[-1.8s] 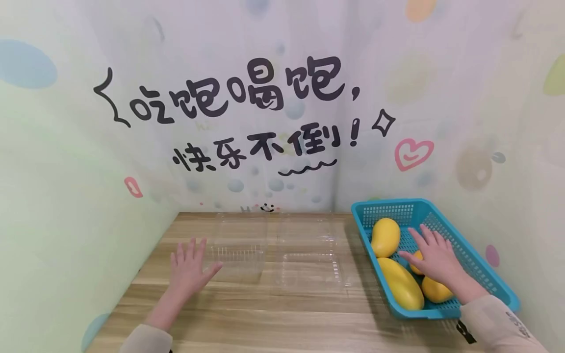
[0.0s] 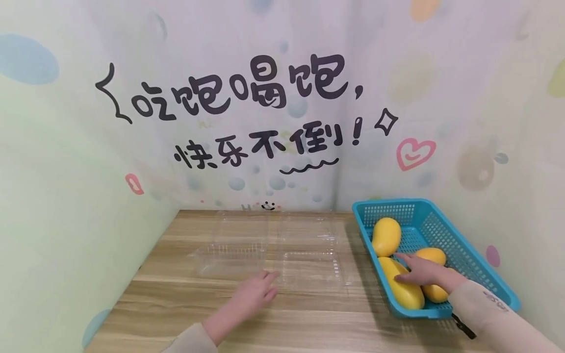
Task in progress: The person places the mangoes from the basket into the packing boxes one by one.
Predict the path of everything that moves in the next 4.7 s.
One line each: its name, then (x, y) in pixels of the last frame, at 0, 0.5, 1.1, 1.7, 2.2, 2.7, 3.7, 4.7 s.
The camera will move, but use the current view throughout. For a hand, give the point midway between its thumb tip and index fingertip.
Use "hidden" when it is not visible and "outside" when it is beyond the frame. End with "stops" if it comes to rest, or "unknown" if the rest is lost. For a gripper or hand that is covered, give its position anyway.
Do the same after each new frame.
long curved yellow mango: (402, 283) (402, 283) (402, 283) (402, 283) (389, 247) (332, 236) (302, 256) (301, 262)
left hand: (277, 281) (285, 273) stops
right hand: (392, 267) (387, 273) (383, 269) (386, 268) (379, 234) (325, 224) (297, 245) (295, 253)

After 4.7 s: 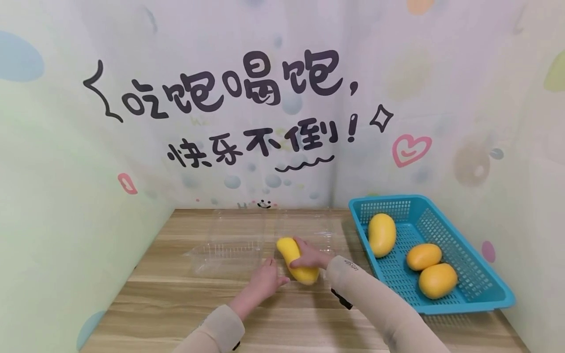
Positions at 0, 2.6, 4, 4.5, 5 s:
small orange mango: (424, 257) hidden (418, 245) (403, 223) (365, 217)

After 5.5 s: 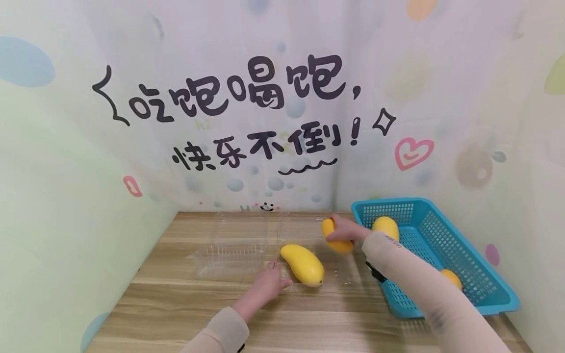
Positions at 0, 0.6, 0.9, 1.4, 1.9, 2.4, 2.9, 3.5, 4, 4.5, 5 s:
small orange mango: (336, 235) (329, 254) (329, 256) (330, 260) stops
right hand: (327, 228) (319, 248) (320, 250) (323, 243) (337, 227) (338, 223) (339, 222) (342, 218) (345, 213) (352, 222) (348, 250)

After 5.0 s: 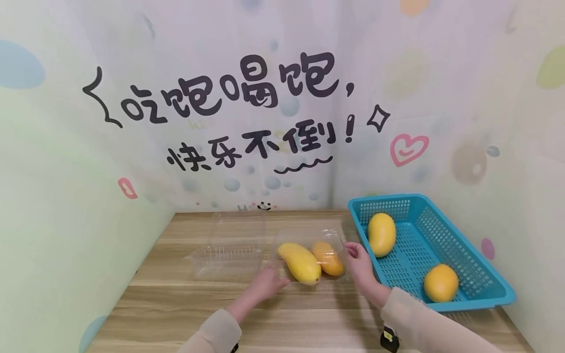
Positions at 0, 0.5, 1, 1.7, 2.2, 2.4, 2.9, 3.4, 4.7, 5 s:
left hand: (282, 271) (276, 271) (273, 270) (276, 274) (276, 274) (275, 274) (275, 275) (274, 274) (300, 270) (300, 265)
right hand: (345, 248) (347, 259) (351, 261) (347, 260) (347, 262) (347, 263) (347, 264) (347, 259) (366, 263) (366, 264)

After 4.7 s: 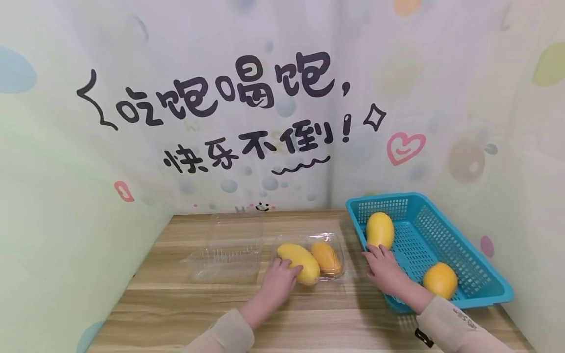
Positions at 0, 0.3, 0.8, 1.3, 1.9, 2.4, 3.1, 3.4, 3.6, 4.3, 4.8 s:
long curved yellow mango: (299, 264) (299, 259) (301, 243) (303, 233) stops
small orange mango: (326, 258) (326, 254) (325, 237) (326, 229) stops
clear plastic clamshell box: (308, 260) (308, 255) (309, 239) (311, 230) stops
clear plastic clamshell box: (228, 250) (228, 250) (228, 250) (228, 250) (228, 250) (228, 250) (230, 260) (230, 261) (232, 264) (241, 269) (244, 264)
left hand: (298, 271) (298, 266) (298, 249) (300, 238) (299, 226) (236, 218) (203, 249) (202, 250) (201, 252) (210, 254) (211, 259)

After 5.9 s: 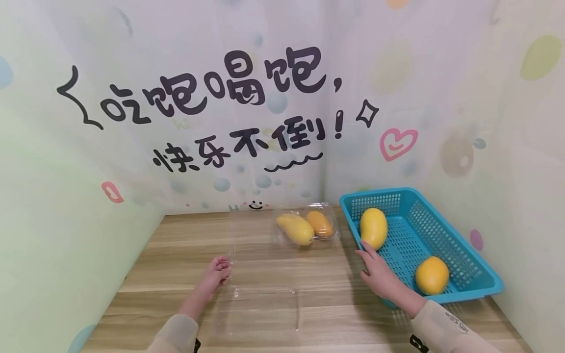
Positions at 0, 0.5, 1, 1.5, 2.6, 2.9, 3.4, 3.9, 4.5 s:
plump yellow mango: (373, 228) (373, 228) (373, 228) (372, 229) (371, 232) (373, 233) (367, 211) (318, 240) (291, 289)
clear plastic clamshell box: (263, 280) (293, 276) (301, 275) (301, 276) (303, 273) stops
left hand: (230, 264) (253, 260) (261, 258) (263, 268) (266, 272) stops
right hand: (357, 259) (357, 259) (365, 235) (369, 217) (367, 229) (370, 229) (367, 206) (319, 235) (292, 285)

